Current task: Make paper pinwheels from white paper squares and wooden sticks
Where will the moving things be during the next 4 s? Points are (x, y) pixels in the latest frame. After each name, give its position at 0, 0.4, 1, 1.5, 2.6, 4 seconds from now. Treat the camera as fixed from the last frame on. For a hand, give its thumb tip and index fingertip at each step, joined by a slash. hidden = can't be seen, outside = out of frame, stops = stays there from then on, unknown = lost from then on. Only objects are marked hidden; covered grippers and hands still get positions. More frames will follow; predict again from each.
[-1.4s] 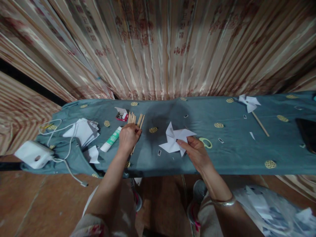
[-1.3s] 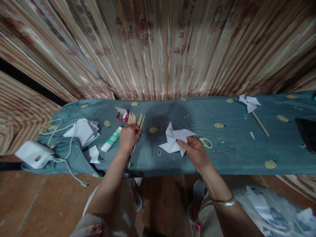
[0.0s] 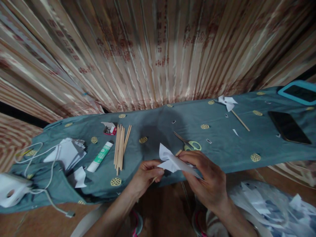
wooden stick: (165, 168) (164, 169) (160, 174) stops

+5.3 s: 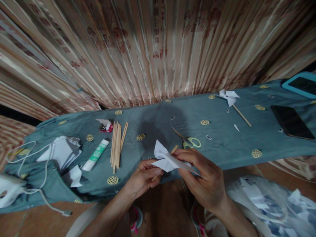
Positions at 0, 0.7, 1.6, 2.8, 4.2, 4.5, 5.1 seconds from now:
white paper pinwheel head: (169, 159) (171, 159) (175, 154) (169, 149) (155, 159) stops
wooden stick: (161, 167) (161, 171) hidden (152, 177) (152, 198) (151, 197) (151, 196)
left hand: (162, 172)/(163, 172) (162, 169)/(162, 179) (162, 169)/(161, 175) (160, 167)/(160, 170) (156, 186)/(162, 191) (156, 186)/(161, 192) (156, 188)/(161, 193)
right hand: (183, 162)/(175, 161) (183, 162)/(177, 161) (178, 158)/(174, 155) (170, 148)/(172, 150) (154, 158)/(156, 160) stops

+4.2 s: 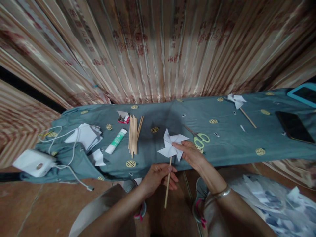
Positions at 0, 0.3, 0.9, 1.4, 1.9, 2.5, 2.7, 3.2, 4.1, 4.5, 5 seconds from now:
white paper pinwheel head: (172, 145) (171, 145) (171, 144) (171, 144) (171, 145) (177, 136) (177, 135) (179, 138) (170, 155) stops
wooden stick: (168, 176) (168, 176) (168, 174) (169, 176) (169, 176) (173, 165) (174, 164) (180, 167) (182, 188) (183, 187) (182, 185)
left hand: (174, 166)/(176, 173) (173, 166)/(176, 173) (174, 167)/(175, 175) (174, 167)/(175, 174) (174, 166)/(176, 174) (177, 165)/(176, 166) (179, 162)/(177, 164) (185, 165)/(183, 167) (187, 186)/(185, 184) stops
right hand: (172, 143)/(172, 147) (170, 143)/(172, 147) (170, 144)/(172, 148) (170, 143)/(170, 146) (170, 143)/(169, 147) (177, 135)/(176, 136) (176, 134)/(176, 136) (178, 137)/(178, 141) (168, 157)/(177, 157) (168, 158)/(179, 154) (168, 158)/(179, 153)

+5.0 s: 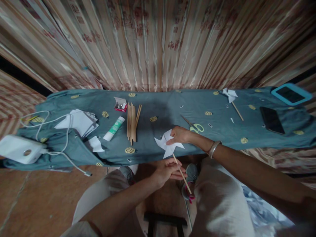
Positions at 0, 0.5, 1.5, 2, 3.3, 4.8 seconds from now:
white paper pinwheel head: (167, 143) (167, 143) (173, 127) (176, 115) (177, 110) (181, 112)
wooden stick: (179, 168) (179, 168) (179, 152) (181, 139) (177, 133) (179, 134)
left hand: (184, 165)/(181, 166) (184, 164)/(180, 165) (185, 149)/(182, 149) (187, 135)/(181, 137) (182, 132)/(178, 131) (183, 134)/(180, 133)
right hand: (166, 145)/(177, 141) (166, 145)/(175, 143) (185, 117)/(177, 121) (193, 116)/(189, 118) (187, 117)/(185, 121) (199, 114)/(197, 117)

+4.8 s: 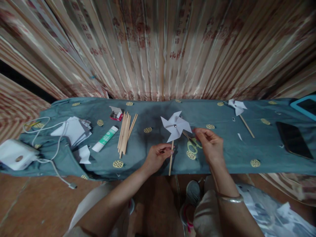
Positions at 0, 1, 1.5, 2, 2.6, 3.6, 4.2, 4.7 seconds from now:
left hand: (176, 153)/(174, 150) (175, 151)/(174, 148) (177, 148)/(175, 145) (176, 147)/(175, 144) (173, 146)/(173, 144) (174, 150)/(173, 149) stops
right hand: (195, 130)/(195, 132) (186, 135)/(187, 136) (180, 137)/(181, 141) (174, 136)/(174, 142) (187, 129)/(184, 135) (184, 129)/(183, 128) (184, 132)/(184, 135) (181, 133)/(181, 137)

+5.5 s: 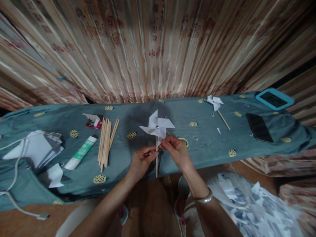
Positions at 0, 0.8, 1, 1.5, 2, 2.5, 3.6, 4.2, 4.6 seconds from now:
wooden stick: (157, 152) (156, 153) (156, 154) (157, 155) (156, 155) (155, 155) (155, 155) (155, 157) (156, 158)
left hand: (160, 154)/(159, 150) (159, 154)/(159, 151) (159, 155)/(159, 151) (160, 157)/(160, 153) (159, 156)/(158, 153) (158, 157)/(157, 154) (159, 157)/(158, 153) (158, 159)/(158, 155) (159, 161)/(159, 157)
right hand: (160, 140)/(162, 146) (163, 140)/(163, 147) (177, 132)/(177, 139) (173, 132)/(173, 132) (169, 135)/(170, 138) (164, 141)/(167, 144) (156, 146)/(158, 152) (177, 134)/(177, 139) (173, 135)/(173, 137)

